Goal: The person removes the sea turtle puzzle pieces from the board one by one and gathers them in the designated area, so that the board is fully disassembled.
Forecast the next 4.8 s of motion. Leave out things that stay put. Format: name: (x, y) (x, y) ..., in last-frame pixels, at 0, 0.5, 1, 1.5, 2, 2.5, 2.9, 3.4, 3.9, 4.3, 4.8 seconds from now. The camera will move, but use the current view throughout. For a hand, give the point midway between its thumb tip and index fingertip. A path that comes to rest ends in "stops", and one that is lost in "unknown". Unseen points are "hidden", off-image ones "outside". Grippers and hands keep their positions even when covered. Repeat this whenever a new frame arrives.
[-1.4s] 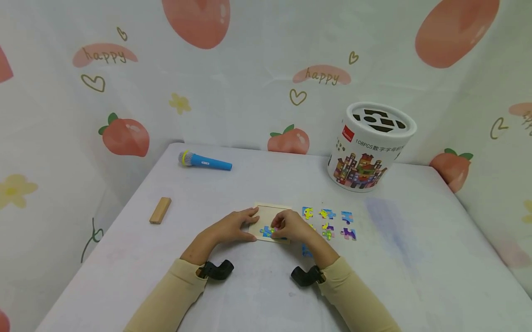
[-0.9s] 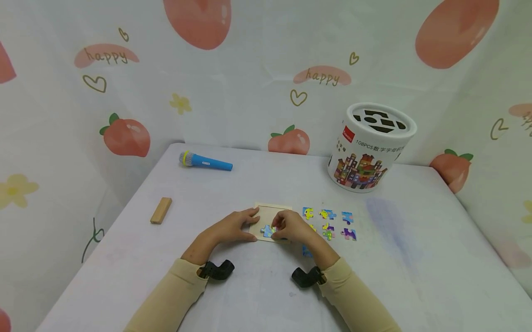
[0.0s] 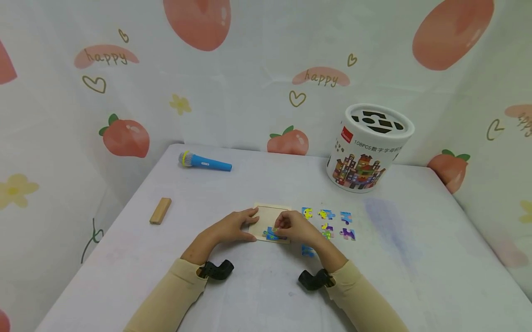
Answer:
blue and green puzzle piece: (271, 233) (284, 232) (301, 237) (314, 244) (326, 250) stops
right hand: (273, 232) (287, 231) (303, 235) (317, 243) (327, 248) (330, 251) (330, 251) (330, 254) (331, 257) (328, 249) (305, 236)

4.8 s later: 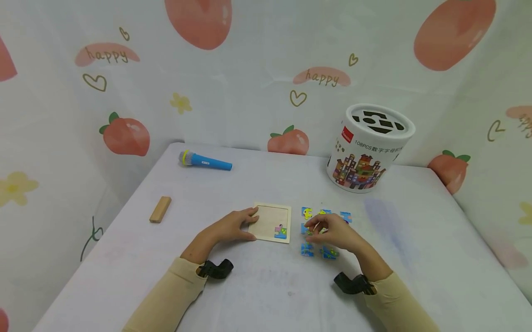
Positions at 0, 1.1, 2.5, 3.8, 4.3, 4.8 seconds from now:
pink and blue corner puzzle piece: (281, 231) (281, 231) (280, 232) (305, 230) (319, 234) (339, 240)
right hand: (304, 236) (276, 224) (279, 232) (303, 225) (318, 228) (336, 234)

